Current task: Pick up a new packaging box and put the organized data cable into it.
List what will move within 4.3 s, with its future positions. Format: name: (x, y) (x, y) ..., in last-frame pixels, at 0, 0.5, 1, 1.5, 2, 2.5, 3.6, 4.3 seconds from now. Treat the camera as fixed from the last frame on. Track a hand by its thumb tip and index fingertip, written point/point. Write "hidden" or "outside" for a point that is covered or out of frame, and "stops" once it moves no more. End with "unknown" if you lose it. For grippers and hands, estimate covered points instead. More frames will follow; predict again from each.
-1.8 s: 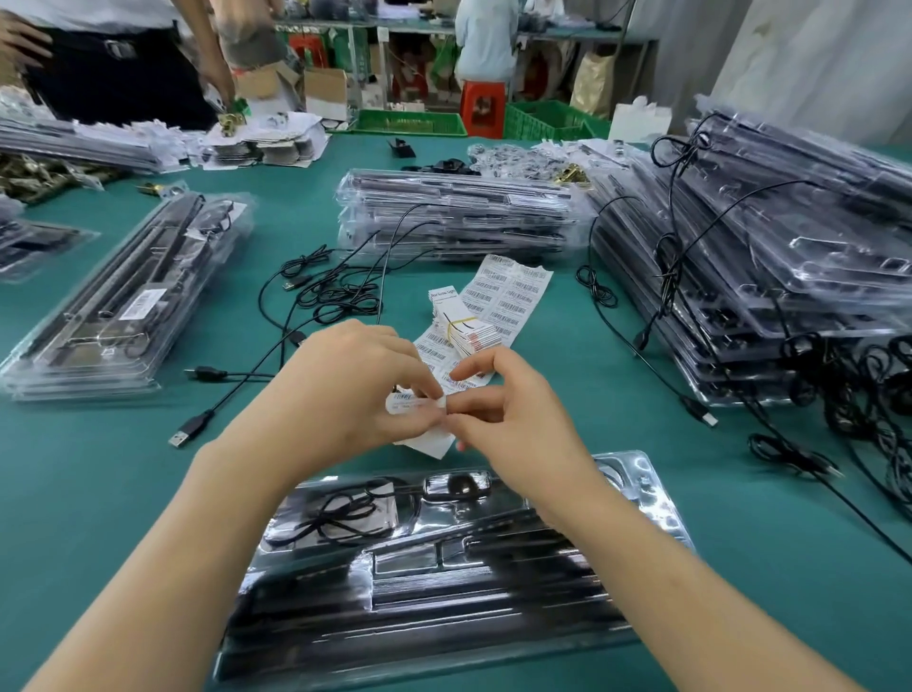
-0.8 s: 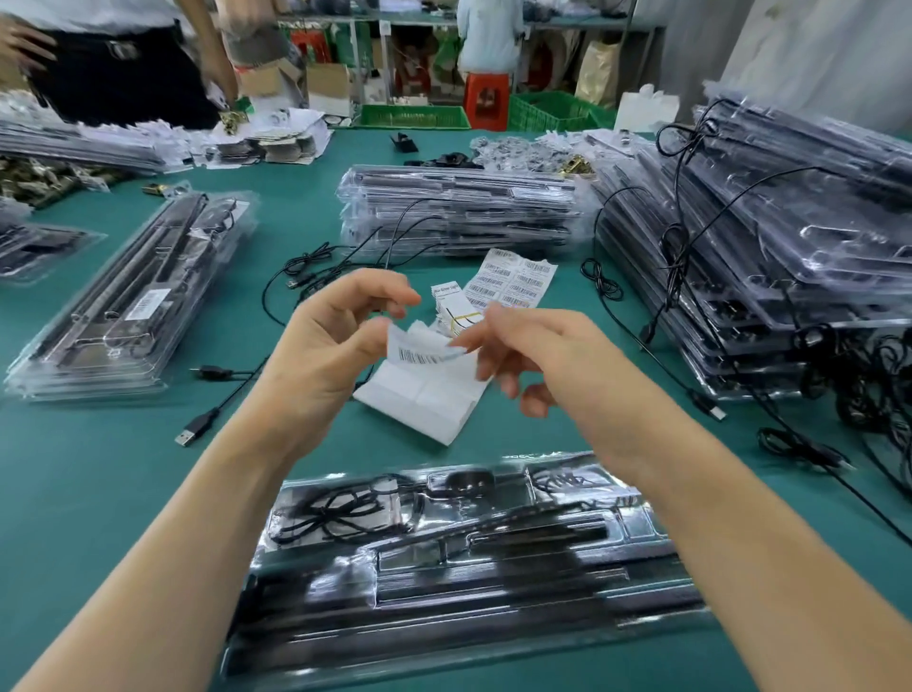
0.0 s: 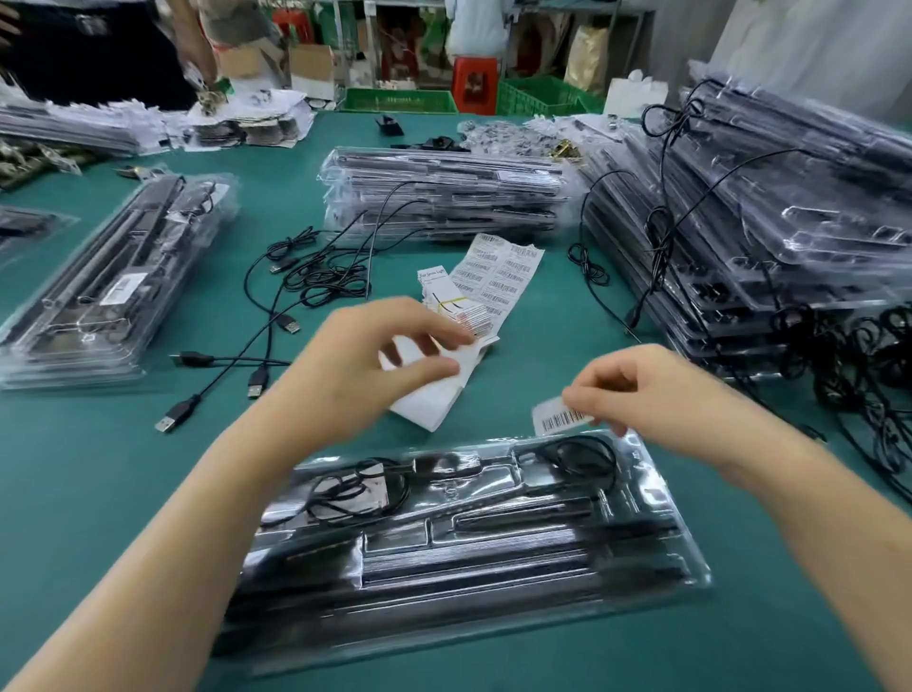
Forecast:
clear blister pack with rods, cable and card: (453, 549) (453, 549) (453, 549) (453, 549) (447, 550) (441, 568) (47, 238) (95, 250)
small barcode sticker: (561, 417) (560, 456) (554, 459) (556, 460) (559, 461) (584, 500) (85, 254) (145, 267)
left hand: (455, 364)/(472, 342) (534, 470)/(573, 440) (528, 481)/(546, 451) (569, 540)/(575, 453) (295, 498)/(295, 441) (249, 524)/(263, 436) (241, 398)/(241, 397) (243, 386)/(261, 373)
right hand: (559, 391)/(569, 416) (559, 435)/(584, 463) (553, 440)/(578, 458) (559, 451)/(595, 419) (520, 487)/(528, 431) (541, 515)/(543, 491) (80, 239)/(114, 266) (133, 235)/(170, 267)

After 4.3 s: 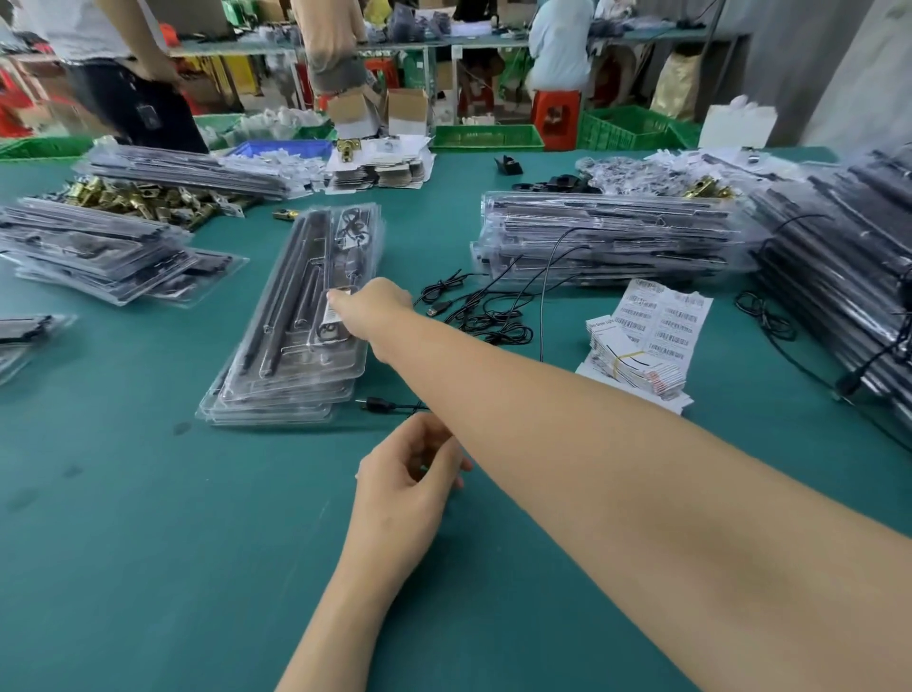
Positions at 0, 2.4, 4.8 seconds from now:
clear blister pack with rods, cable and card: (306, 300) hidden (326, 311)
right hand: (329, 283)/(351, 312) (674, 388)/(670, 395) outside/(757, 444)

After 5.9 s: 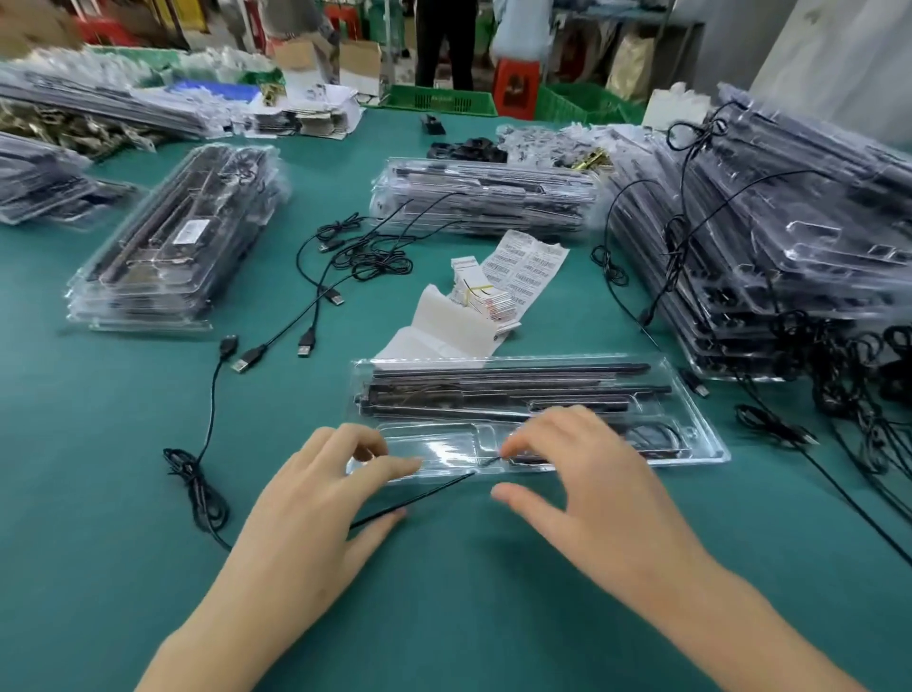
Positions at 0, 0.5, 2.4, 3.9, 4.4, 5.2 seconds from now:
black USB cable: (204, 495) (204, 541) (460, 377) (405, 521) (404, 524) (389, 515)
left hand: (398, 526)/(411, 476) (271, 526)/(259, 535) (350, 360)/(346, 374) (386, 530)/(382, 542) (383, 537)/(386, 535) (347, 456)/(361, 446)
right hand: (493, 493)/(500, 469) (473, 468)/(476, 470) (413, 482)/(419, 495) (436, 518)/(430, 517) (439, 521)/(441, 517) (433, 512)/(443, 507)

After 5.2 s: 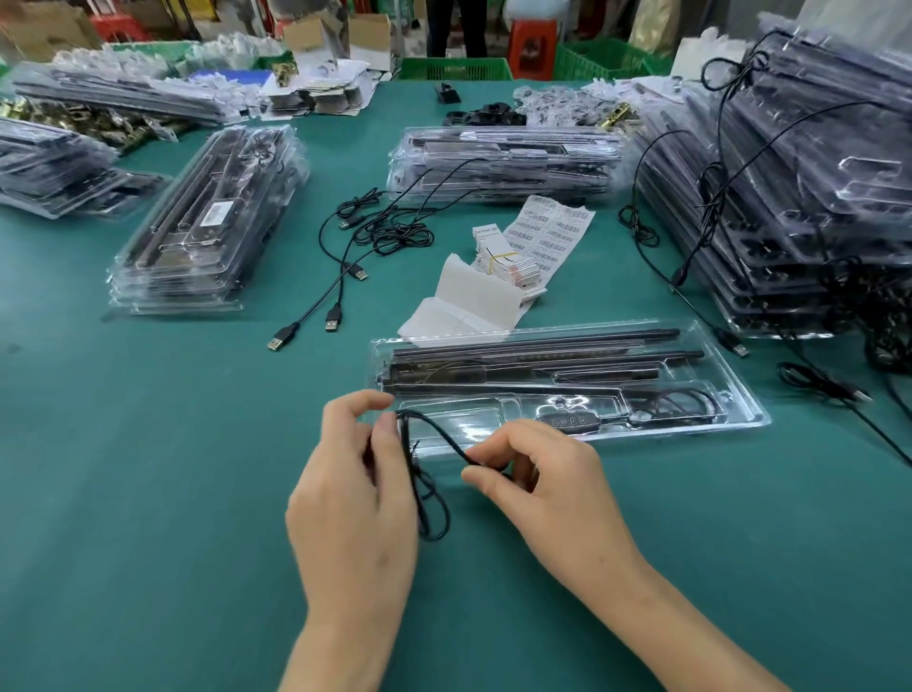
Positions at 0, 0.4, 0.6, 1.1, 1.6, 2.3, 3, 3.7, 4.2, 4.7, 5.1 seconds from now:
black USB cable: (423, 478) (452, 471) (455, 460) (446, 453) (435, 458) (442, 476) (414, 499) (438, 515) (433, 516) (439, 513) (445, 501)
left hand: (380, 419)/(394, 409) (403, 432)/(390, 376) (429, 447)/(401, 383) (435, 466)/(416, 414) (430, 493)/(401, 434) (425, 487)/(411, 434) (364, 551)/(383, 483) (422, 513)/(409, 518) (413, 526)/(423, 509) (422, 510)/(415, 502) (409, 495)/(395, 512)
right hand: (466, 474)/(476, 469) (475, 463)/(468, 461) (466, 476)/(459, 466) (436, 522)/(440, 457) (436, 529)/(450, 459) (445, 525)/(451, 464) (476, 534)/(443, 475) (444, 574)/(447, 500) (453, 496)/(461, 507) (468, 501)/(464, 513) (471, 487)/(478, 470)

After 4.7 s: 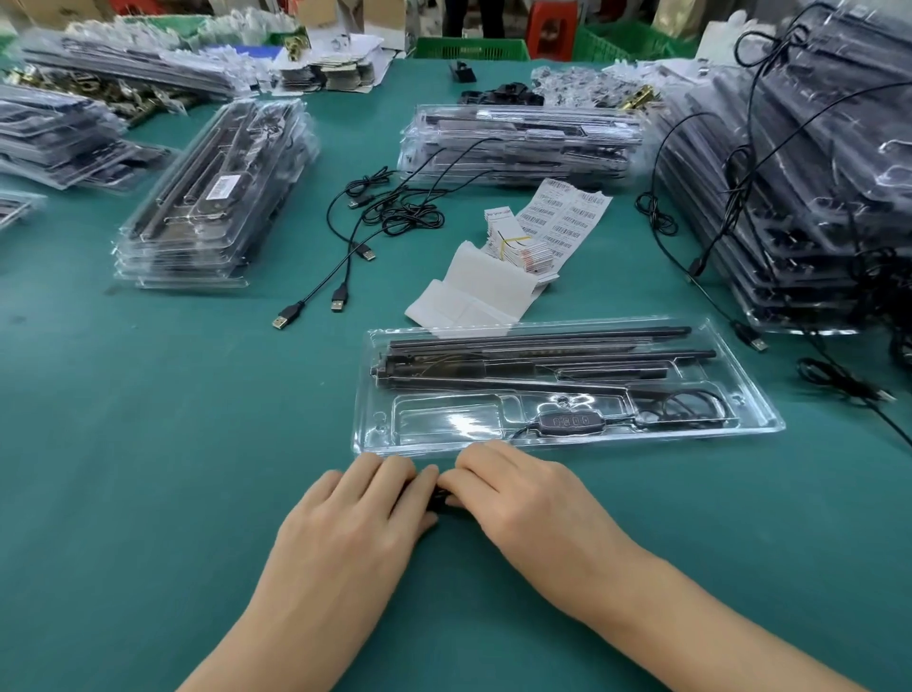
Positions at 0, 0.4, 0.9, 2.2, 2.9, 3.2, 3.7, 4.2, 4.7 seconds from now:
clear blister pack with black rods: (559, 384) (559, 384) (560, 374) (586, 381) stops
black USB cable: (440, 498) (447, 486) (432, 441) (442, 422) (434, 407) (437, 409) (448, 414) (443, 406) (445, 405)
left hand: (423, 495)/(416, 486) (410, 479)/(395, 496) (370, 438)/(395, 415) (395, 407)/(398, 413) (384, 395)/(384, 399) (391, 394)/(392, 404) (392, 388)/(414, 392) (404, 378)/(392, 407) (401, 392)/(424, 389)
right hand: (470, 488)/(465, 500) (474, 474)/(482, 457) (513, 415)/(512, 413) (500, 415)/(512, 409) (513, 396)/(524, 406) stops

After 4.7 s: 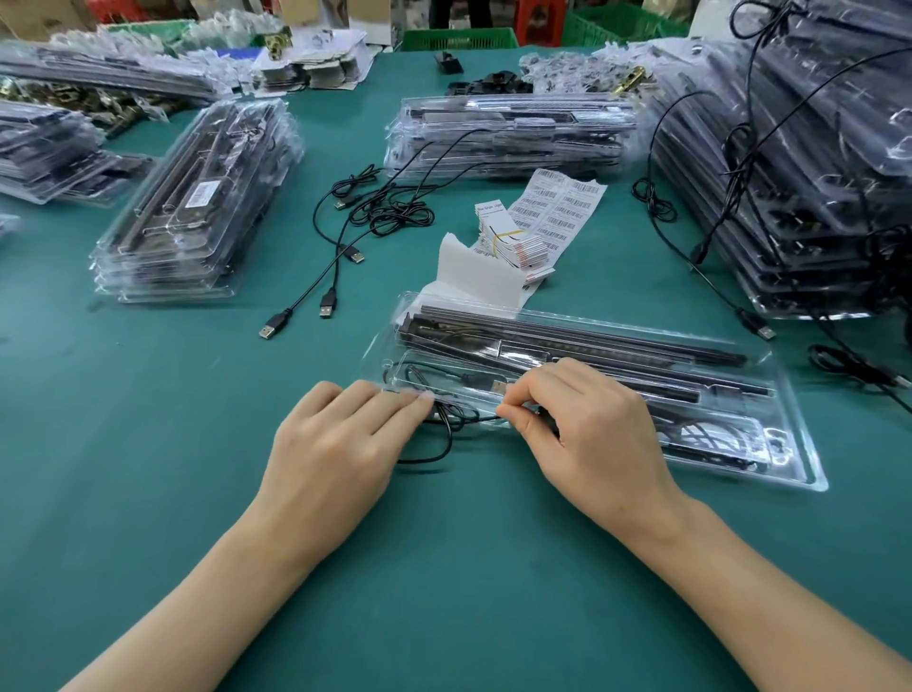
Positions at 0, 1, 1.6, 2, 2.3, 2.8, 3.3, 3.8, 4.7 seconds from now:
black USB cable: (439, 412) (445, 389) (443, 389) (440, 393) (443, 394) (445, 393) (444, 397) (439, 404) (443, 390)
left hand: (392, 401)/(417, 396) (415, 389)/(415, 411) (365, 418)/(412, 388) (378, 403)/(398, 389) (397, 415)/(402, 393) (403, 399)/(394, 407) (419, 422)/(409, 422) (375, 464)/(372, 439) (392, 413)/(370, 407)

